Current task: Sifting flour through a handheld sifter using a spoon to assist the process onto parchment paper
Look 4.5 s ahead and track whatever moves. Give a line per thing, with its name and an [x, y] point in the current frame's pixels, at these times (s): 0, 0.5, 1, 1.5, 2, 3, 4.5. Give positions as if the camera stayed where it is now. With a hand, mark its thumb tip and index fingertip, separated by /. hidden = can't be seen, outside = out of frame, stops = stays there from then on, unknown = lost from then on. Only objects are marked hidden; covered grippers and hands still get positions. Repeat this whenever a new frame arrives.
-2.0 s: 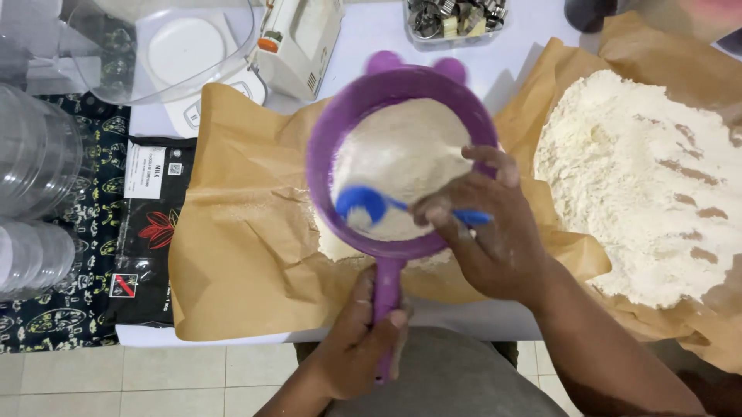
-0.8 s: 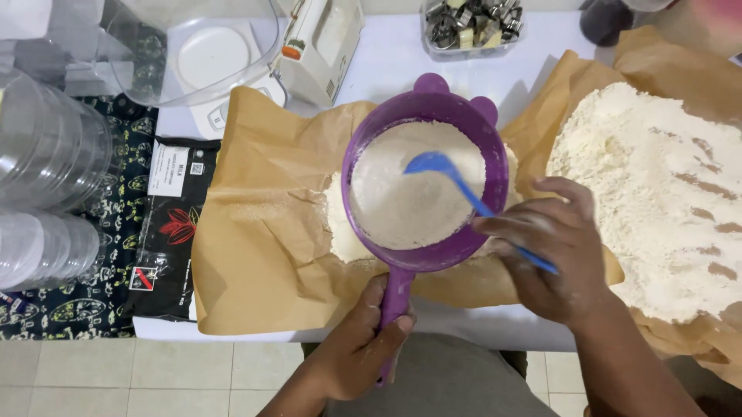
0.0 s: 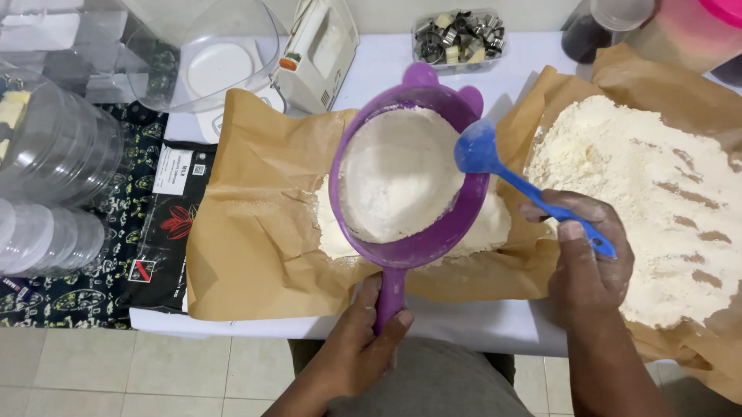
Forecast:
purple handheld sifter: [408, 182] [416, 178] [425, 196] [422, 200] [408, 196] [438, 203] [423, 202]
blue plastic spoon: [522, 185] [621, 160] [619, 170] [622, 173] [604, 174] [500, 164] [451, 188]
left hand: [407, 315]/[408, 289] [407, 315]/[420, 285] [423, 326]/[431, 299] [424, 325]/[432, 298] [419, 324]/[425, 299] [432, 333]/[438, 303] [424, 325]/[430, 297]
right hand: [569, 227]/[553, 205] [688, 222]/[672, 200] [690, 229]/[673, 211] [692, 233]/[671, 212] [675, 228]/[658, 208] [520, 201]/[510, 182] [485, 225]/[473, 217]

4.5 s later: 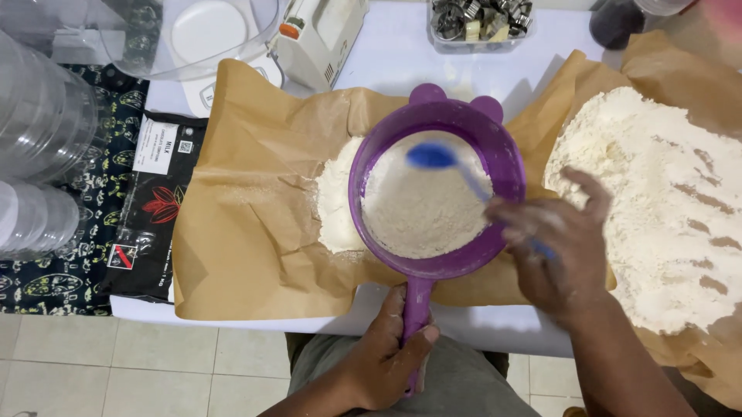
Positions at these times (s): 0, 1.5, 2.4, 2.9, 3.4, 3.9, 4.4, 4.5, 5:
blue plastic spoon: [472, 183] [491, 180] [494, 185] [473, 198] [470, 156] [451, 215] [464, 175] [491, 179] [488, 184]
right hand: [509, 228]/[494, 216] [522, 230]/[509, 235] [530, 215]/[516, 214] [493, 220]/[486, 209] [462, 182]/[465, 174] [432, 181]/[467, 198] [459, 131]/[462, 152] [471, 127]/[479, 155] [499, 131]/[497, 159]

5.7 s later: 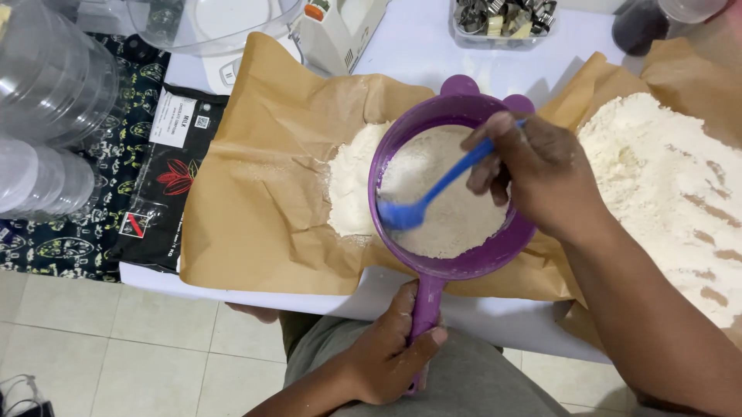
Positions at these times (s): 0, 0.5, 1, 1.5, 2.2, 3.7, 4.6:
purple handheld sifter: [453, 192] [458, 193] [457, 186] [452, 180] [467, 186] [474, 189] [466, 185]
blue plastic spoon: [446, 180] [486, 140] [506, 178] [513, 204] [503, 154] [501, 156] [513, 211]
left hand: [440, 332]/[443, 307] [439, 327]/[446, 293] [436, 324]/[441, 282] [429, 315]/[439, 277] [439, 316]/[446, 279] [443, 318]/[449, 296] [436, 316]/[446, 284]
right hand: [499, 111]/[471, 148] [556, 106]/[516, 128] [582, 125]/[542, 160] [582, 154]/[552, 174] [579, 149]/[551, 146] [577, 169]/[548, 172] [594, 189]/[571, 194]

